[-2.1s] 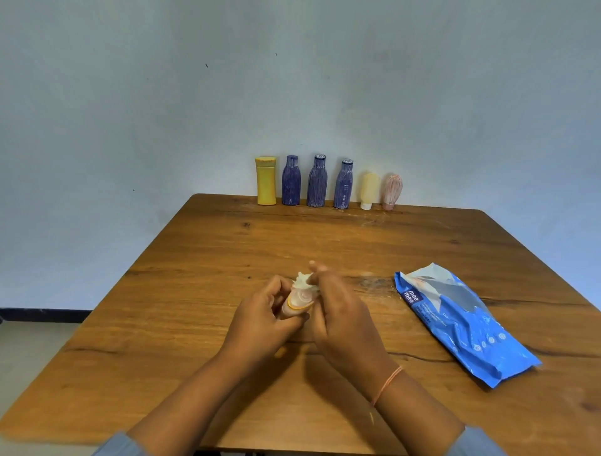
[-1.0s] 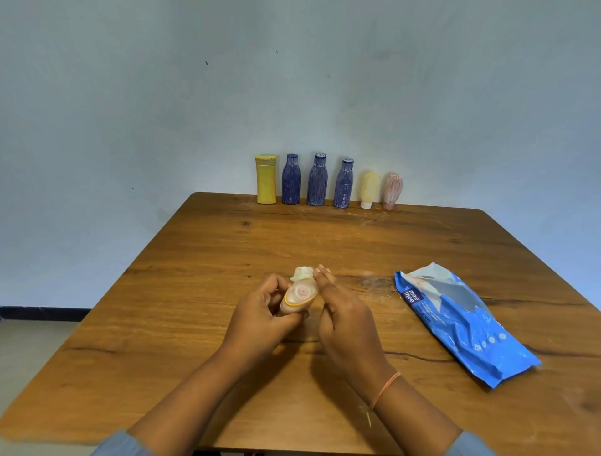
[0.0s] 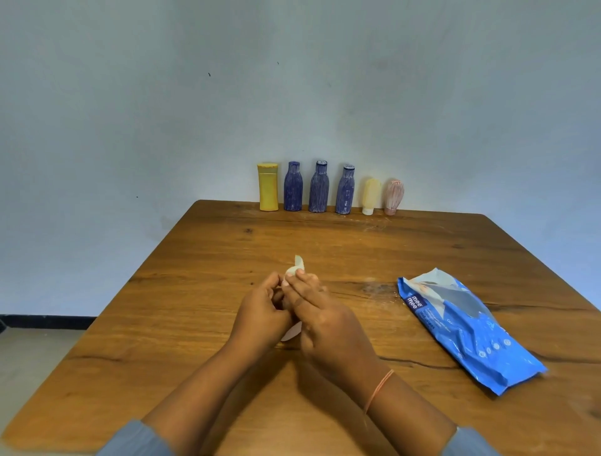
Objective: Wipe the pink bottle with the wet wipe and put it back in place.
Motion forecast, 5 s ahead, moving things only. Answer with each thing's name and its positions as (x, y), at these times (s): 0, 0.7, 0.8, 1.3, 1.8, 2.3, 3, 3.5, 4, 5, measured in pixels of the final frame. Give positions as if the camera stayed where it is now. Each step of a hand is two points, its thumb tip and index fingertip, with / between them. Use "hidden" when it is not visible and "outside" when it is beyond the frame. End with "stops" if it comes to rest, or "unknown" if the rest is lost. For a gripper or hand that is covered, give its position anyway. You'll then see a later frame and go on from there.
pale pink bottle with gold-rimmed cap: (291, 320) (287, 287) (283, 284) (298, 287) (283, 291) (300, 279) (287, 297) (285, 298) (294, 293) (279, 295)
white wet wipe: (296, 268) (270, 296) (274, 288) (305, 249) (320, 272) (271, 308) (303, 285) (298, 288) (316, 301) (279, 278)
left hand: (304, 301)/(302, 291) (271, 282)/(279, 285) (271, 285)/(279, 283) (322, 303)/(278, 270) (291, 310)/(291, 283) (292, 299)/(298, 297) (282, 313)/(295, 299) (285, 307)/(293, 298) (288, 305)/(294, 293) (295, 284)/(299, 281)
right hand: (301, 315)/(284, 285) (290, 335)/(271, 307) (299, 319)/(278, 284) (329, 267)/(321, 235) (334, 257)/(321, 260) (291, 318)/(268, 279) (314, 291)/(297, 260) (300, 294)/(288, 261) (317, 290)/(313, 255) (288, 288)/(267, 248)

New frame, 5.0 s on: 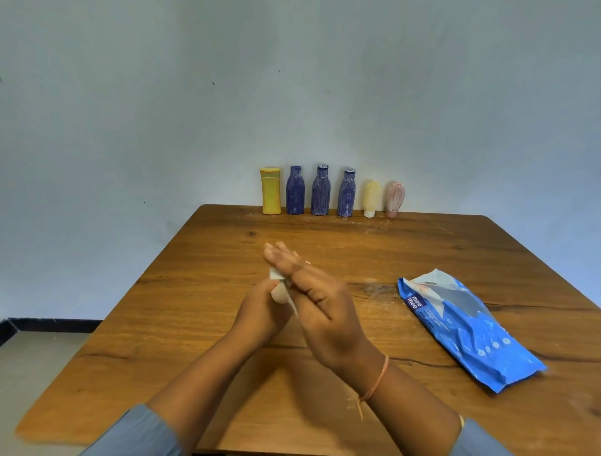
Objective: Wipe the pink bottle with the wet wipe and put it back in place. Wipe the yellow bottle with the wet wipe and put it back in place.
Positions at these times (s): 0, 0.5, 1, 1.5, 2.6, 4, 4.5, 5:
pale pink bottle with gold-rimmed cap: (280, 294) (286, 293) (294, 286) (271, 284) (252, 224) (245, 197) (242, 193) (242, 193)
white wet wipe: (278, 276) (339, 275) (314, 280) (314, 294) (329, 268) (324, 245) (325, 244) (330, 243)
left hand: (295, 283)/(299, 281) (308, 314)/(294, 280) (298, 300)/(307, 285) (286, 291)/(305, 296) (241, 233)/(223, 227) (244, 183)/(244, 173) (263, 175)/(257, 154) (271, 179)/(267, 162)
right hand: (287, 286)/(267, 248) (349, 264)/(334, 246) (317, 283)/(311, 261) (279, 329)/(271, 297) (342, 263)/(331, 252) (329, 234)/(321, 233) (329, 234)/(322, 232) (333, 235)/(330, 227)

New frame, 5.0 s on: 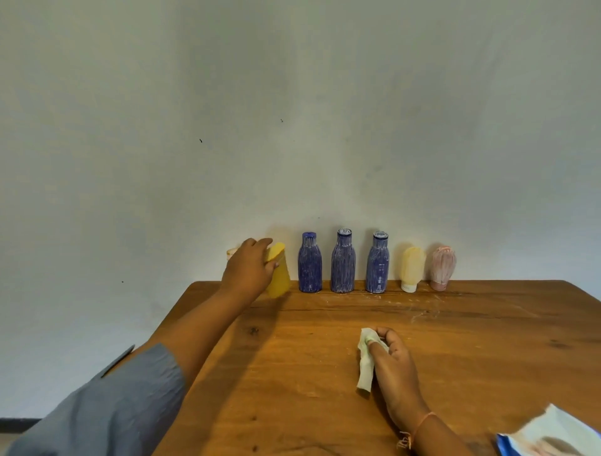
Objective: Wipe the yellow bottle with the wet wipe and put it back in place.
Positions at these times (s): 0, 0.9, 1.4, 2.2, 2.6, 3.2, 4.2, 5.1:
flat yellow bottle: (278, 271) outside outside outside outside outside outside outside
white wet wipe: (367, 356) outside outside outside outside outside outside outside
left hand: (277, 257)/(270, 234) outside outside outside outside outside outside outside
right hand: (370, 340)/(365, 330) outside outside outside outside outside outside outside

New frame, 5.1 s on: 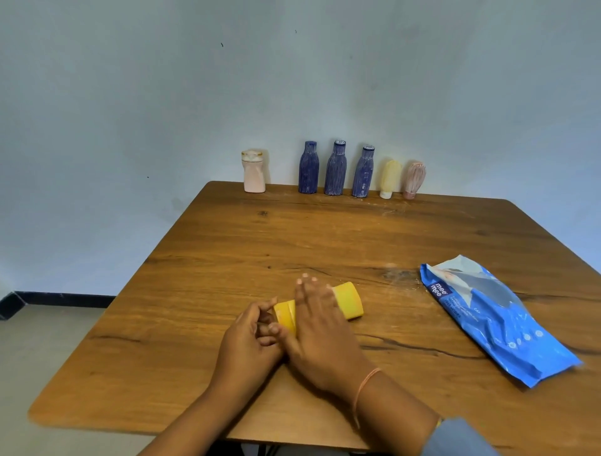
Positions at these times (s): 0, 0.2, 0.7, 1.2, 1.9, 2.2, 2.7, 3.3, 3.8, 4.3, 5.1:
flat yellow bottle: (319, 307) (326, 305) (312, 310) (312, 311) (315, 307) (318, 305) (314, 308) (314, 307) (330, 327) (352, 311) (323, 317)
white wet wipe: (326, 291) (329, 291) (337, 290) (337, 289) (343, 290) (289, 304) (337, 287) (330, 291) (337, 309) (317, 297) hidden
left hand: (285, 336)/(282, 304) (277, 333)/(282, 309) (298, 338)/(275, 296) (297, 340)/(276, 297) (297, 336)/(274, 297) (287, 332)/(275, 304) (298, 338)/(278, 298) (299, 315)/(292, 322) (307, 336)/(286, 307) (311, 343)/(303, 306) (310, 352)/(297, 313)
right hand: (273, 325)/(296, 275) (256, 341)/(272, 282) (344, 298)/(340, 267) (339, 315)/(326, 286) (355, 310)/(346, 267) (301, 351)/(276, 302) (333, 325)/(324, 275) (317, 327)/(314, 274) (326, 342)/(316, 289) (298, 349)/(286, 288) (330, 324)/(332, 279)

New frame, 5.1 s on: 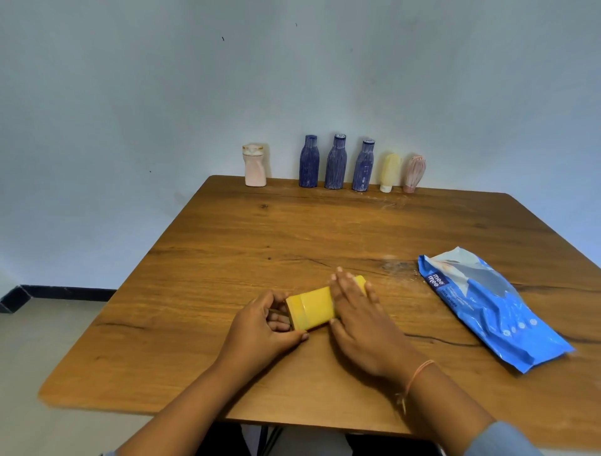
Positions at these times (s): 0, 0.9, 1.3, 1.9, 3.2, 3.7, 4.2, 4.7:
flat yellow bottle: (321, 305) (334, 299) (328, 295) (324, 293) (326, 298) (345, 292) (313, 300) (345, 286)
white wet wipe: hidden (311, 293) (364, 279) (352, 274) (340, 281) (307, 305) hidden hidden
left hand: (308, 339)/(295, 302) (300, 331)/(293, 295) (306, 327)/(292, 287) (306, 322)/(293, 285) (321, 310)/(297, 305) (301, 313)/(299, 297) (309, 316)/(300, 300) (297, 310)/(297, 295)
right hand: (328, 312)/(330, 269) (286, 348)/(292, 299) (348, 315)/(351, 275) (327, 310)/(332, 274) (340, 299)/(329, 272) (303, 324)/(293, 292) (313, 298)/(321, 290) (279, 309)/(286, 281)

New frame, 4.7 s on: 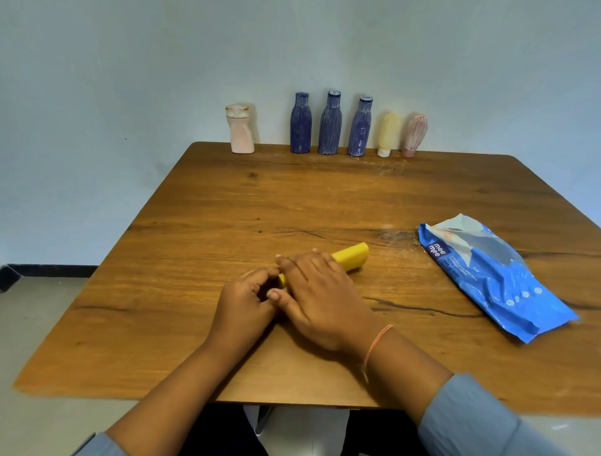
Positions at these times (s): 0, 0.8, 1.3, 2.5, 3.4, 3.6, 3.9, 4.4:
flat yellow bottle: (342, 260) (310, 270) (308, 270) (307, 270) (323, 256) (323, 258) (309, 266) (313, 269)
white wet wipe: hidden hidden hidden (313, 260) (298, 254) (300, 258) (338, 243) (332, 240)
left hand: (291, 287)/(290, 271) (293, 287)/(290, 267) (292, 287)/(289, 267) (296, 297)/(283, 253) (288, 293)/(283, 251) (292, 299)/(285, 254) (294, 299)/(283, 256) (297, 304)/(287, 257)
right hand: (270, 287)/(278, 257) (315, 252)/(325, 246) (306, 261)/(323, 251) (297, 294)/(309, 242) (267, 328)/(284, 258) (283, 327)/(291, 257) (302, 305)/(326, 240) (310, 281)/(327, 231)

